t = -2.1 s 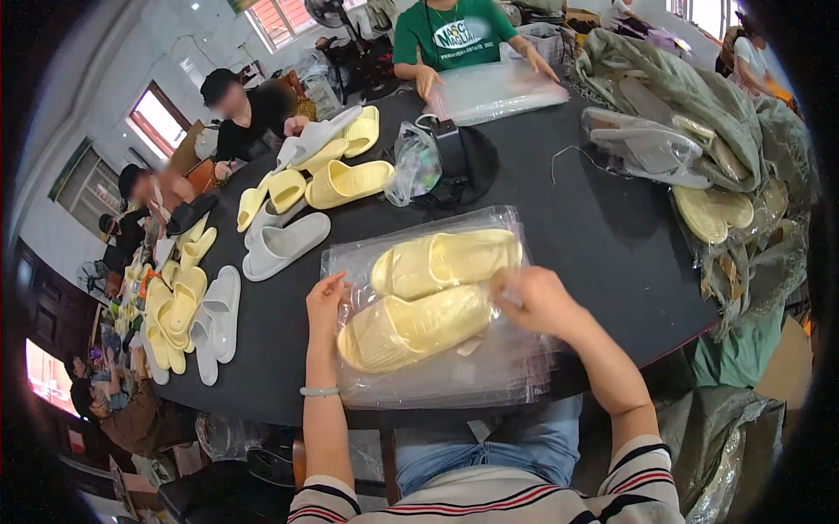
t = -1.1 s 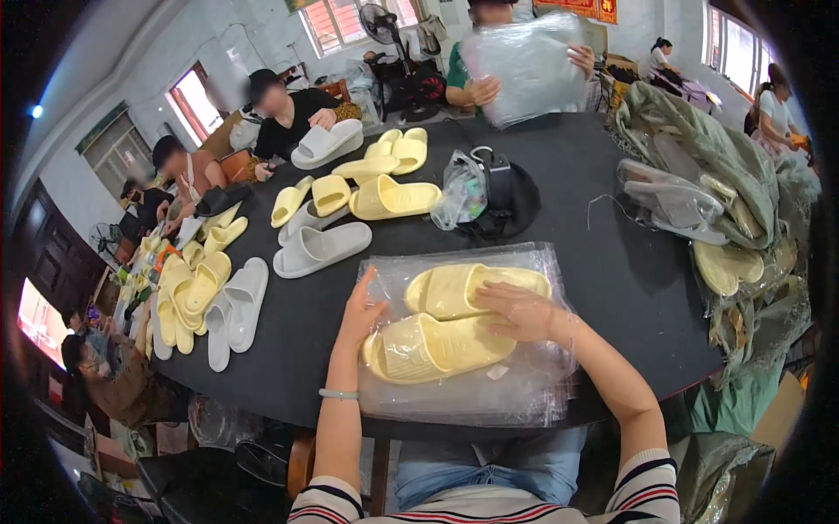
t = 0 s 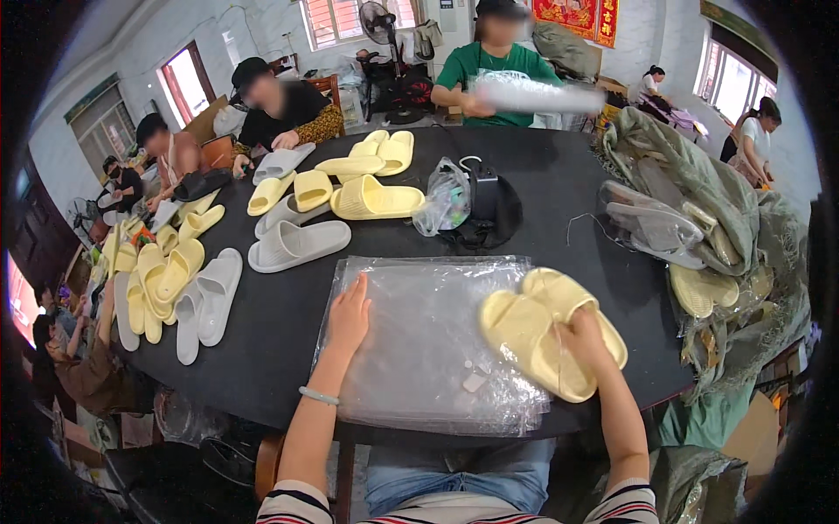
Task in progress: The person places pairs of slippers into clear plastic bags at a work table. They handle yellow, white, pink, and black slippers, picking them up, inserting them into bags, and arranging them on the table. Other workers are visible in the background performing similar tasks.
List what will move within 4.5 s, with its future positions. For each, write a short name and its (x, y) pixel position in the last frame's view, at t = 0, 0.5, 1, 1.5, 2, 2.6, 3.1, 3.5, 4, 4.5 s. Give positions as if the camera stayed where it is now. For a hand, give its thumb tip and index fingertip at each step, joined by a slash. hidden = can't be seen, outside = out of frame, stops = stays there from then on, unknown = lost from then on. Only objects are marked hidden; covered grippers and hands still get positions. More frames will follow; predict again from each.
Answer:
pair of yellow slippers: (553, 334) (597, 272) (448, 336) (443, 338) (445, 340) (312, 321) (209, 231) stops
left hand: (370, 302)/(363, 274) (349, 303)/(345, 267) (348, 301)/(341, 274) (330, 306)/(324, 276) (459, 365)/(448, 329) (295, 311)/(297, 302) (293, 286)/(288, 263) (359, 352)/(351, 320) (358, 349)/(351, 316) (351, 352)/(339, 320)
right hand: (553, 323)/(563, 325) (619, 272)/(614, 285) (457, 338)/(462, 333) (498, 297)/(494, 292) (496, 301)/(493, 293) (502, 304)/(499, 294) (498, 314)/(494, 299) unknown

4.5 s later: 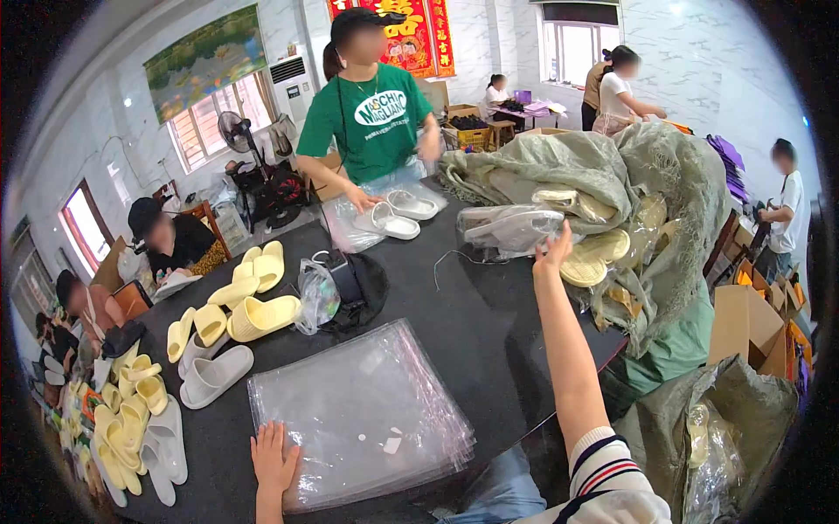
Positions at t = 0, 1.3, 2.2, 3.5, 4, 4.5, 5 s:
pair of light grey slippers: (511, 229) (502, 345) (508, 310) stops
clear plastic bag: (509, 232) (431, 250) (357, 394) (368, 399) (364, 415) stops
left hand: (298, 450)/(278, 426) (303, 447)/(285, 421) (289, 395)/(296, 396) (279, 368)/(274, 357) (281, 378)/(275, 368) (259, 392)/(247, 376) (301, 413)/(282, 390)
right hand: (562, 221)/(564, 230) (366, 344)/(324, 312) (315, 471)/(315, 464) (323, 457)/(294, 439) (434, 381)/(439, 392) (401, 379)/(383, 384) (403, 406)/(390, 394)

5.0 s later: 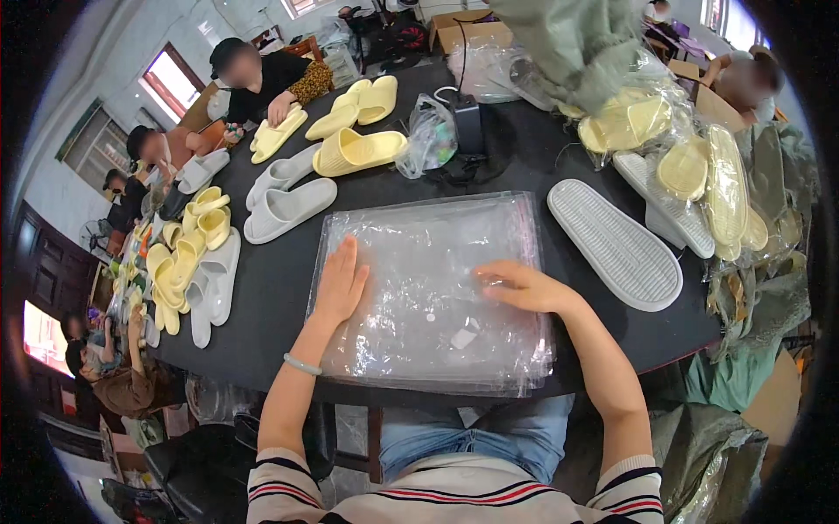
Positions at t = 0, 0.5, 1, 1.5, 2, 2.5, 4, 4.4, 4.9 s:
pair of light grey slippers: (633, 232) (633, 232) (633, 232) (633, 232) (633, 232) (633, 232) (575, 212) (599, 207) (671, 184)
left hand: (366, 269)/(352, 239) (380, 284)/(358, 243) stops
right hand: (487, 295)/(476, 274) (506, 370)/(457, 320) (525, 231)/(546, 192) (513, 232)/(510, 218) (523, 229)/(523, 206) (506, 253)/(502, 245) (521, 273)/(532, 243) (564, 278)/(560, 248) (732, 248)/(694, 171)

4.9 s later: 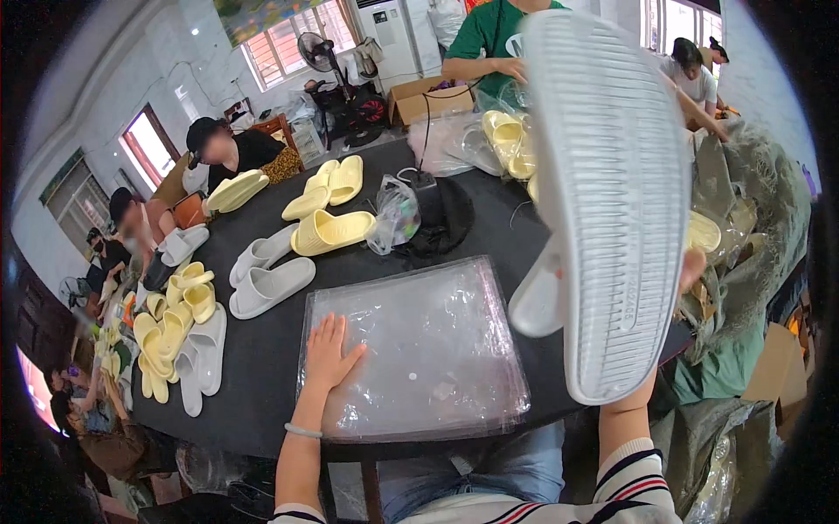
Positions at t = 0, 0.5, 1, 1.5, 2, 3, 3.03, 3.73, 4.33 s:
pair of light grey slippers: (606, 223) (365, 356) (368, 379) (370, 379) (363, 390) (250, 219) (236, 227) (249, 232) (249, 232)
left hand: (362, 349)/(339, 318) (363, 348)/(349, 322) (344, 336)/(333, 319) (309, 329)/(324, 326) (253, 330)/(269, 309) (222, 250)/(209, 228) (229, 254)/(216, 234) (369, 327)/(358, 302) (363, 322)/(352, 300)
right hand: (673, 259)/(626, 205) (396, 408)/(399, 388) (402, 426)/(405, 397) (412, 396)/(409, 373) (426, 327)/(424, 320) (420, 370)/(414, 350) (420, 370)/(413, 350) (431, 363)/(423, 346) (444, 309)/(440, 274)

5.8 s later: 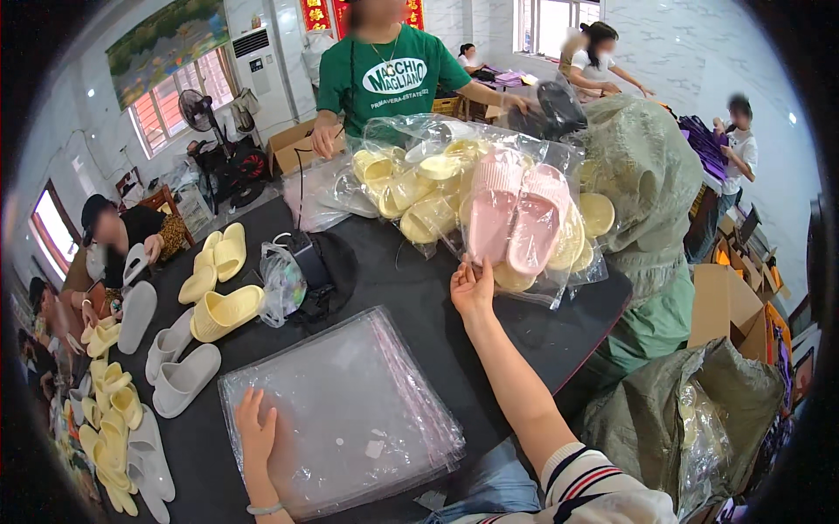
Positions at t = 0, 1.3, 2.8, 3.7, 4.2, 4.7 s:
pair of pink slippers: (516, 212) (306, 413) (344, 391) (342, 393) (347, 393) (359, 385)
clear plastic bag: (516, 223) (289, 429) (318, 394) (316, 407) (327, 413) (332, 420)
left hand: (273, 414)/(260, 393) (213, 408)/(237, 395) (215, 406)/(235, 392) (240, 426)/(233, 406) (246, 423)/(237, 403) (256, 434)/(249, 407)
right hand: (487, 255)/(473, 256) (375, 399)/(375, 397) (399, 388)/(427, 384) (394, 390)/(396, 398) (371, 391)/(345, 388) (361, 402)/(351, 397)

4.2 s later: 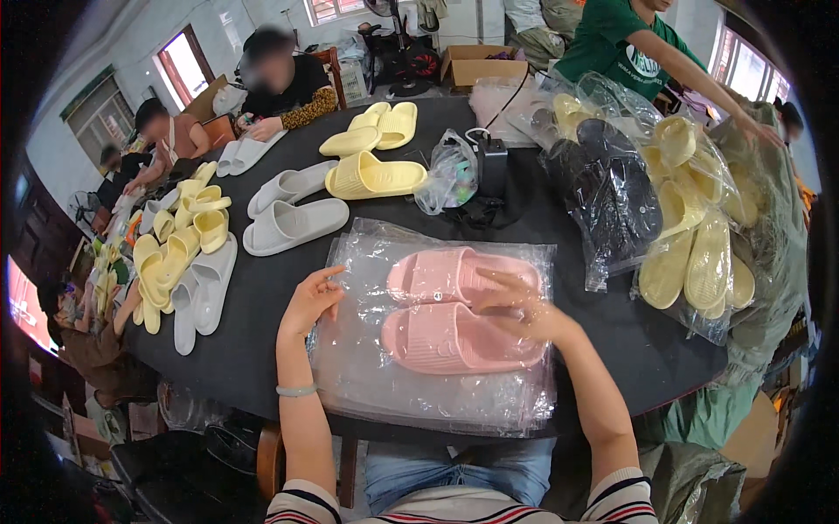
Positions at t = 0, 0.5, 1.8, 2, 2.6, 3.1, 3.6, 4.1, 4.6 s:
pair of pink slippers: (463, 310) (474, 308) (474, 332) (474, 331) (470, 335) (470, 335) (474, 329) (342, 343) (172, 264)
left hand: (343, 293)/(342, 269) (347, 308)/(354, 278) (348, 328)/(354, 290) (345, 319)/(352, 285) (330, 296)/(325, 272) (435, 338)/(446, 319) (482, 346)/(481, 342) (264, 269)/(264, 271) (165, 213)/(144, 193)
right hand: (498, 321)/(478, 305) (478, 326)/(470, 316) (489, 351)/(475, 342) (491, 347)/(476, 341) (493, 319)/(491, 315) (511, 278)/(508, 290) (519, 263)/(514, 285) (522, 272)/(521, 288) (511, 282)/(512, 282)

